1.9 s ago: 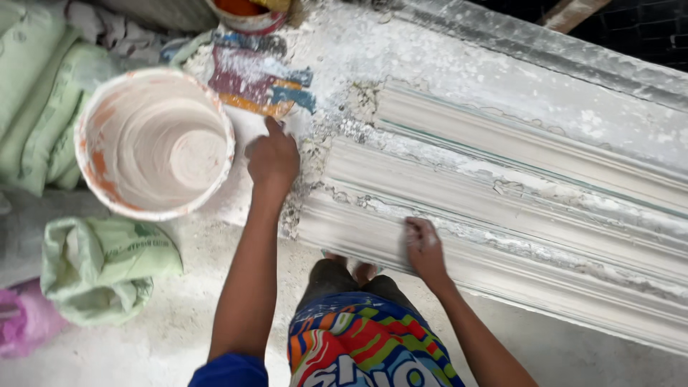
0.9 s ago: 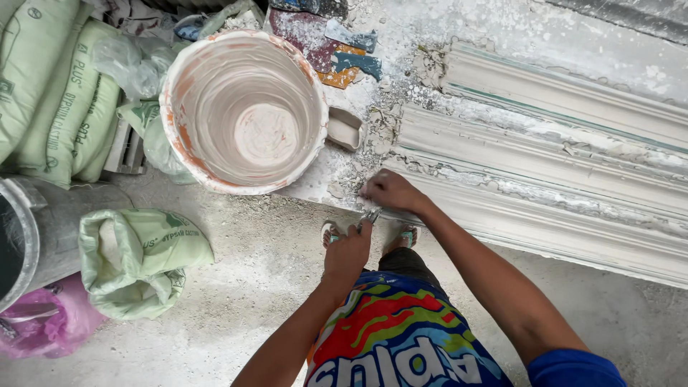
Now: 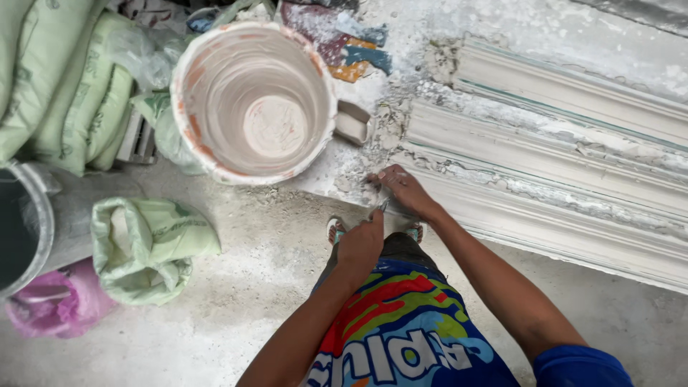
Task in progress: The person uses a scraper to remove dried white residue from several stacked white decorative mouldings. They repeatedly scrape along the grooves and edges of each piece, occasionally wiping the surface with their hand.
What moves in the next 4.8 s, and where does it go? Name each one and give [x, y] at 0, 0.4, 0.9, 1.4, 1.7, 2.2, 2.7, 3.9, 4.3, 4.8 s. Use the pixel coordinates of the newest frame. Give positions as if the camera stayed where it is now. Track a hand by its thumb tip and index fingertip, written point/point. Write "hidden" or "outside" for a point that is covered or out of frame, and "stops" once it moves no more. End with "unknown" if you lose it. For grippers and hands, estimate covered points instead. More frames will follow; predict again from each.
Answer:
metal scraper with purple handle: [377, 213] [370, 207] [374, 211] [378, 204] [373, 200] [368, 214] [370, 211] [382, 198] [373, 193] [383, 185]
left hand: [376, 239]/[374, 221] [362, 234]/[364, 215] [365, 235]/[371, 217] [371, 234]/[373, 218] [373, 229]/[370, 215] [360, 243]/[364, 223] [363, 235]/[367, 216] [373, 232]/[374, 207] [365, 221]/[369, 202] [372, 219]/[377, 197]
right hand: [380, 178]/[378, 183] [386, 181]/[381, 189] [385, 184]/[383, 196] [388, 172]/[378, 183] [389, 172]/[376, 185] [383, 188]/[378, 197] [393, 187]/[389, 200] [408, 193]/[404, 180] [408, 198]/[400, 182] [405, 198]/[400, 179]

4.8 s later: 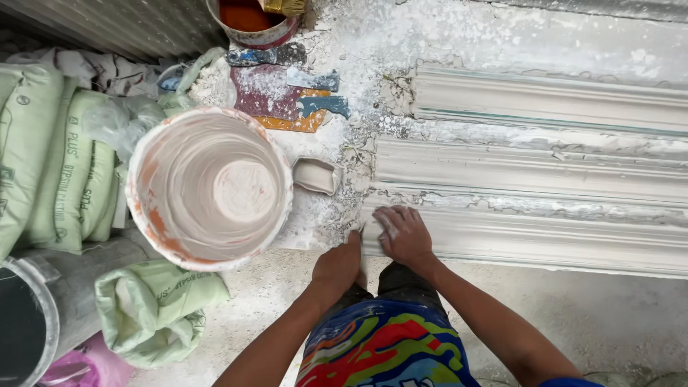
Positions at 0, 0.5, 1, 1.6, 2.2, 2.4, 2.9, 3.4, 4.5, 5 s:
metal scraper with purple handle: [358, 233] [343, 244] [348, 256] [326, 247] [341, 248] [344, 235] [359, 217] [430, 234] [454, 223] [475, 217]
left hand: [352, 272]/[355, 246] [360, 254]/[353, 235] [367, 247]/[363, 238] [344, 237]/[338, 220] [369, 234]/[362, 228] [367, 232]/[361, 230] [355, 243]/[355, 225] [442, 251]/[424, 240] [436, 234]/[434, 226] [483, 243]/[449, 218]
right hand: [385, 239]/[376, 220] [382, 239]/[376, 221] [383, 237]/[376, 221] [384, 239]/[377, 223] [384, 237]/[377, 220] [383, 237]/[379, 221] [384, 236]/[379, 220] [455, 271]/[439, 241] [478, 238]/[459, 226] [489, 255]/[492, 236]

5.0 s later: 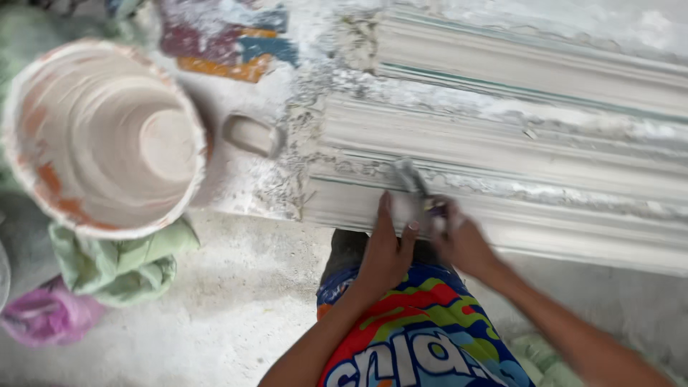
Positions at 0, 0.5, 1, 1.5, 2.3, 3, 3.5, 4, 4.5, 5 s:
metal scraper with purple handle: [419, 193] [403, 194] [475, 202] outside outside outside outside outside outside outside
left hand: [413, 226]/[387, 194] [391, 201]/[408, 192] [442, 198]/[483, 205] outside outside outside outside outside outside outside
right hand: [426, 236]/[435, 215] [563, 264]/[601, 267] [591, 253]/[636, 261] [604, 288]/[608, 276] outside outside outside outside outside outside

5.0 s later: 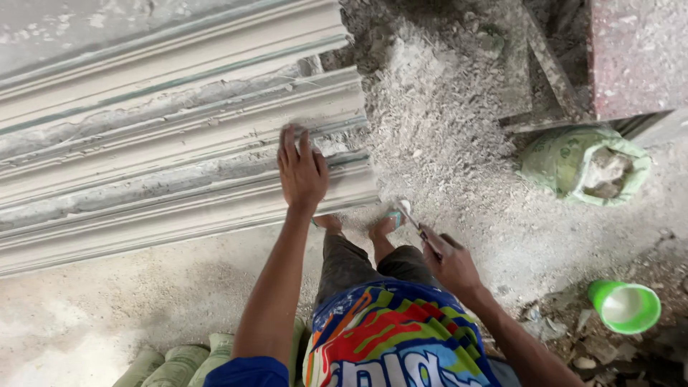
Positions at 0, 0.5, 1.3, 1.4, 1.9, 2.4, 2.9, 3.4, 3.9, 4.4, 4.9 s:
metal scraper with purple handle: [420, 229] [393, 188] [397, 120] [405, 123] [387, 102] [352, 79] [401, 88] [373, 68] [372, 46] [379, 28] [379, 25]
left hand: [316, 155]/[308, 138] [316, 154]/[306, 136] [277, 88]/[265, 70] [278, 90]/[266, 70] [277, 93]/[267, 70] [278, 93]/[269, 70] [271, 64]/[251, 31] [268, 7]/outside stops
right hand: [423, 253]/[419, 233] [394, 210]/[388, 191] [399, 141]/[394, 121] [410, 149]/[405, 131] [393, 122]/[388, 109] [349, 112]/[355, 99] [399, 112]/[407, 105] [374, 90]/[371, 75] [375, 66]/[370, 51] [386, 53]/[379, 37] [387, 53]/[380, 38]

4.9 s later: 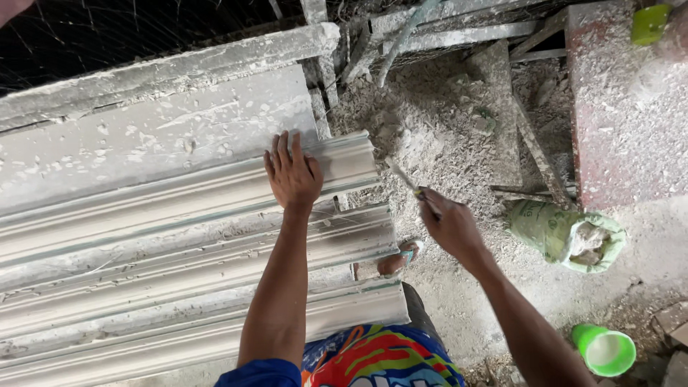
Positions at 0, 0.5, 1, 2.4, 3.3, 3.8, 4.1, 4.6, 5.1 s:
metal scraper with purple handle: [415, 190] [398, 173] [380, 163] [437, 266] [321, 373] [246, 373] [303, 356] [325, 350] [343, 349]
left hand: [308, 162]/[298, 139] [307, 161]/[298, 138] [308, 160]/[300, 139] [317, 218]/[317, 199] outside/[318, 384] outside [298, 380]/[307, 372] [322, 384]/[326, 370] [341, 377]/[346, 368]
right hand: [424, 217]/[415, 200] [402, 197]/[398, 183] [381, 194]/[386, 180] [442, 295]/[437, 276] outside/[368, 380] [360, 318]/[358, 297] [355, 309]/[368, 289] [347, 311]/[360, 296] [350, 320]/[365, 301]

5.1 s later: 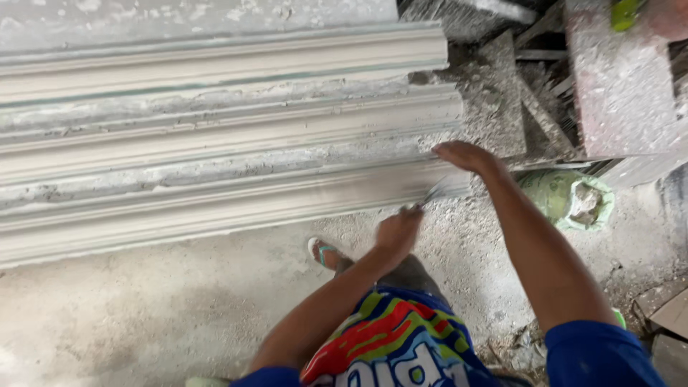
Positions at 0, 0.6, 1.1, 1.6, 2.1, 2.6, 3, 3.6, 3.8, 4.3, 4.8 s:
metal scraper with purple handle: [420, 203] [445, 198] [467, 211] [398, 217] [307, 224] [219, 234] [101, 254] outside outside outside outside
left hand: [418, 231]/[421, 225] [439, 226]/[448, 216] [474, 228]/[479, 208] [433, 230]/[408, 224] [342, 230]/[316, 230] [257, 237]/[231, 237] [142, 257]/[115, 256] outside outside outside outside
right hand: [439, 156]/[441, 160] [434, 156]/[434, 157] [460, 149]/[445, 155] [404, 198]/[383, 186] [403, 195]/[381, 185] [331, 212]/[308, 201] [172, 239]/[141, 229] outside outside outside outside

